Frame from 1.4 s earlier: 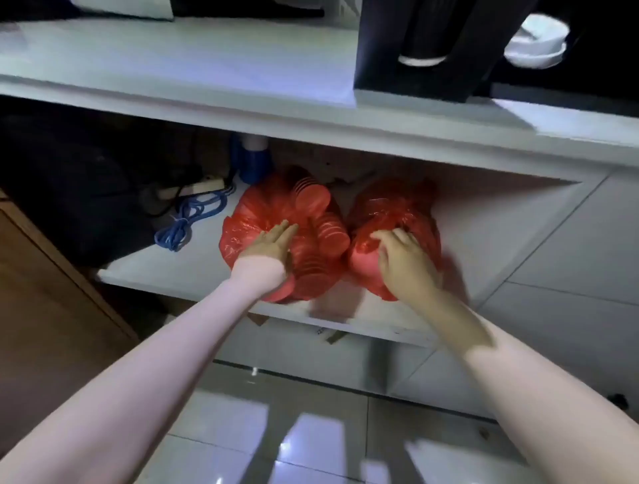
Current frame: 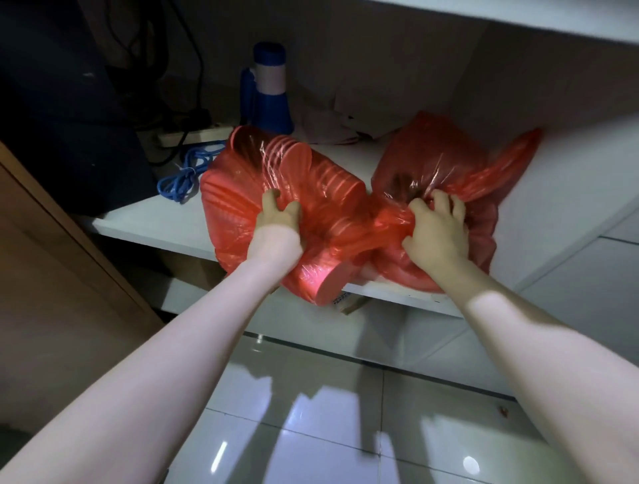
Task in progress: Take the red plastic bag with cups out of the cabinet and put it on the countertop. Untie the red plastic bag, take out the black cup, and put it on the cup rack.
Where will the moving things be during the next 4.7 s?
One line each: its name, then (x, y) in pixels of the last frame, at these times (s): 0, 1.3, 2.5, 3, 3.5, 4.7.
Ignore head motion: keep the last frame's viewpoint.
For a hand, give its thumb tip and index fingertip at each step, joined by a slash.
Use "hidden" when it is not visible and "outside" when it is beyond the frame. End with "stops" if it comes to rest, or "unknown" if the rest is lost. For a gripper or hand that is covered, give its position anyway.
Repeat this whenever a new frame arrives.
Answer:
red plastic bag of paper cups: (290, 215) outside hidden hidden hidden hidden
red plastic bag of lids: (439, 208) outside hidden hidden hidden hidden
left hand: (294, 237)/(294, 217) (488, 459)/(492, 430) unknown
right hand: (408, 240)/(411, 211) outside unknown

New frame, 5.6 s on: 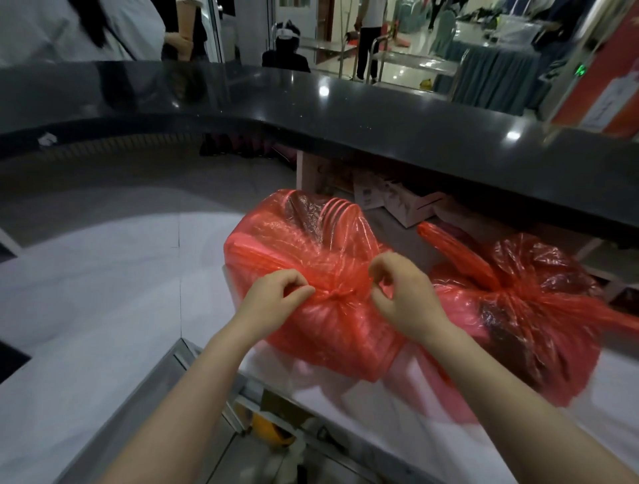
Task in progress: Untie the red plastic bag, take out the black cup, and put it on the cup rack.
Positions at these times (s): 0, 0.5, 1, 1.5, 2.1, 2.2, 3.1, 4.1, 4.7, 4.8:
left hand: (311, 287)/(309, 296) (307, 309)/(301, 310) (292, 285)/(299, 294) (324, 296)/(329, 280) (338, 294)/(338, 290) (333, 294)/(335, 293) (301, 281)/(310, 277) (251, 273)/(265, 241) (236, 230)/(269, 223) (236, 228)/(269, 224)
right hand: (373, 288)/(368, 275) (356, 287)/(354, 286) (343, 309)/(341, 276) (345, 303)/(341, 291) (345, 308)/(351, 287) (342, 328)/(354, 285) (397, 296)/(383, 288) (400, 296)/(415, 296) (361, 264)/(366, 258) (384, 242)/(386, 249)

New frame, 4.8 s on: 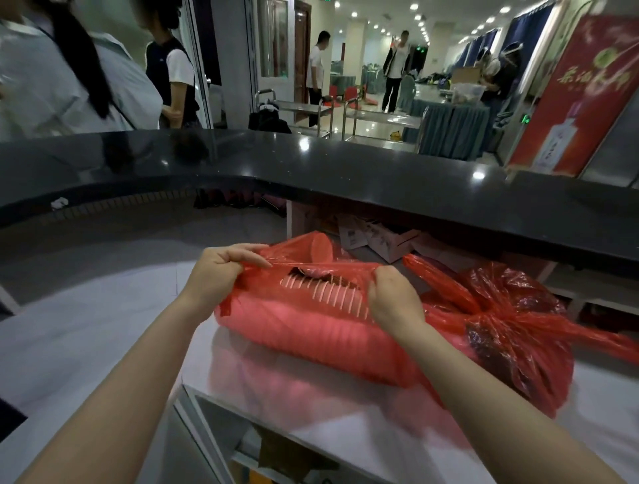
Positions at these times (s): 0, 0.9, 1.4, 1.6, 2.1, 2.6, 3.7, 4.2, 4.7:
red plastic bag of paper cups: (315, 309) (313, 305) (294, 298) stops
red plastic bag of lids: (501, 334) (501, 334) (501, 334) (501, 334) (521, 362) (524, 362) (547, 364) (562, 375) (574, 393)
left hand: (237, 271)/(268, 265) (255, 278)/(272, 238) (371, 304)/(392, 268) (434, 312)/(451, 268) (521, 341)/(489, 319) (473, 325)/(492, 323) (467, 293)/(472, 250) (546, 354)/(561, 312) (499, 355)/(531, 328)
right hand: (369, 275)/(372, 282) (373, 317)/(365, 278) (448, 331)/(447, 305) (548, 329)/(536, 311) (535, 332)/(534, 320) (582, 329)/(571, 330) outside/(629, 354) (630, 380)/outside (609, 399)/(602, 382)

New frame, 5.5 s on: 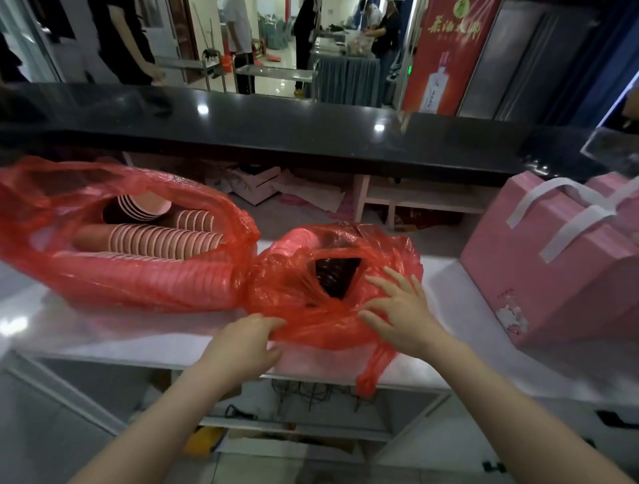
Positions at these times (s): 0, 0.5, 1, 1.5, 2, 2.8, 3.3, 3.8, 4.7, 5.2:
red plastic bag of lids: (334, 287) (336, 285) (341, 263) (335, 256) (342, 257) (359, 253) stops
stack of black cup lids: (335, 279) (335, 279) (335, 279) (335, 279) (335, 279) (353, 245) (339, 253) (338, 260) (362, 222) (381, 192)
left hand: (283, 342)/(287, 318) (363, 269)/(365, 266) (278, 279)/(313, 233) (281, 260)/(295, 215) (288, 253)/(298, 215) (329, 262)/(337, 251) (318, 267)/(298, 279) (310, 289)/(290, 302) (326, 233)/(319, 216) (354, 204)/(326, 188)
right hand: (355, 311)/(355, 320) (380, 282)/(366, 259) (387, 254)/(371, 236) (358, 258)/(344, 218) (359, 253)/(345, 230) (363, 229)/(350, 223) (352, 239)/(358, 242) (358, 259)/(365, 260) (384, 223)/(382, 227) (390, 211)/(397, 189)

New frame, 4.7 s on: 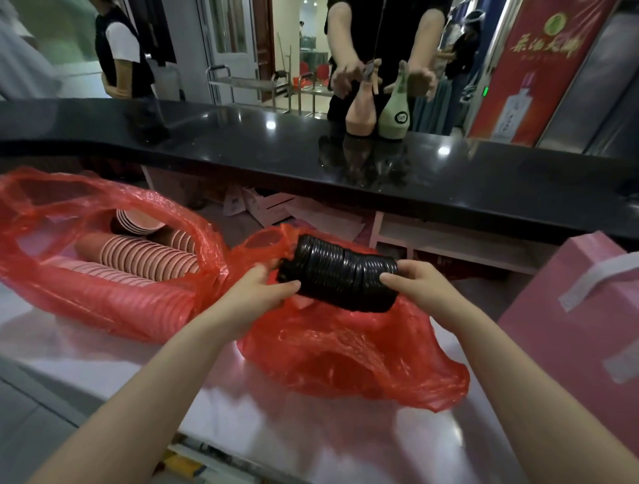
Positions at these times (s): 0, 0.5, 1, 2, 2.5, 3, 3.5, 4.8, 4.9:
stack of black cup lids: (339, 274) (352, 242) (214, 245) outside outside outside outside outside outside
left hand: (298, 281)/(294, 258) (322, 254)/(300, 228) (130, 287)/(116, 251) unknown
right hand: (379, 276)/(376, 280) (378, 266)/(394, 238) (215, 284)/(234, 245) outside outside outside outside outside outside

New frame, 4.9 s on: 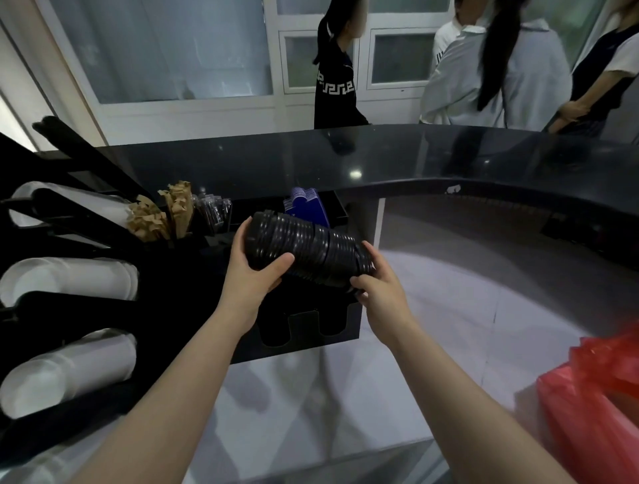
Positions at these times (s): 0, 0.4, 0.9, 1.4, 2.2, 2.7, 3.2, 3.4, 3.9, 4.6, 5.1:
stack of black cup lids: (308, 250) (292, 252) (294, 252) (305, 256) (319, 261) (325, 266) (327, 280) (328, 280) (331, 283) (335, 287) (340, 287)
left hand: (297, 258)/(259, 216) (274, 259)/(256, 241) (278, 258)/(258, 244) (288, 263)/(258, 226) (318, 275)/(306, 218) (325, 281)/(324, 226) (326, 292)/(328, 241) (326, 294)/(329, 244) (327, 294)/(331, 246) (332, 293)/(340, 255) (343, 298)/(345, 246)
right hand: (351, 285)/(354, 242) (339, 263)/(324, 244) (342, 258)/(327, 244) (343, 278)/(354, 261) (332, 305)/(345, 308) (331, 328)/(335, 321) (333, 348)/(331, 330) (337, 344)/(336, 330) (345, 339)/(341, 331) (369, 316)/(364, 313) (383, 305)/(374, 299)

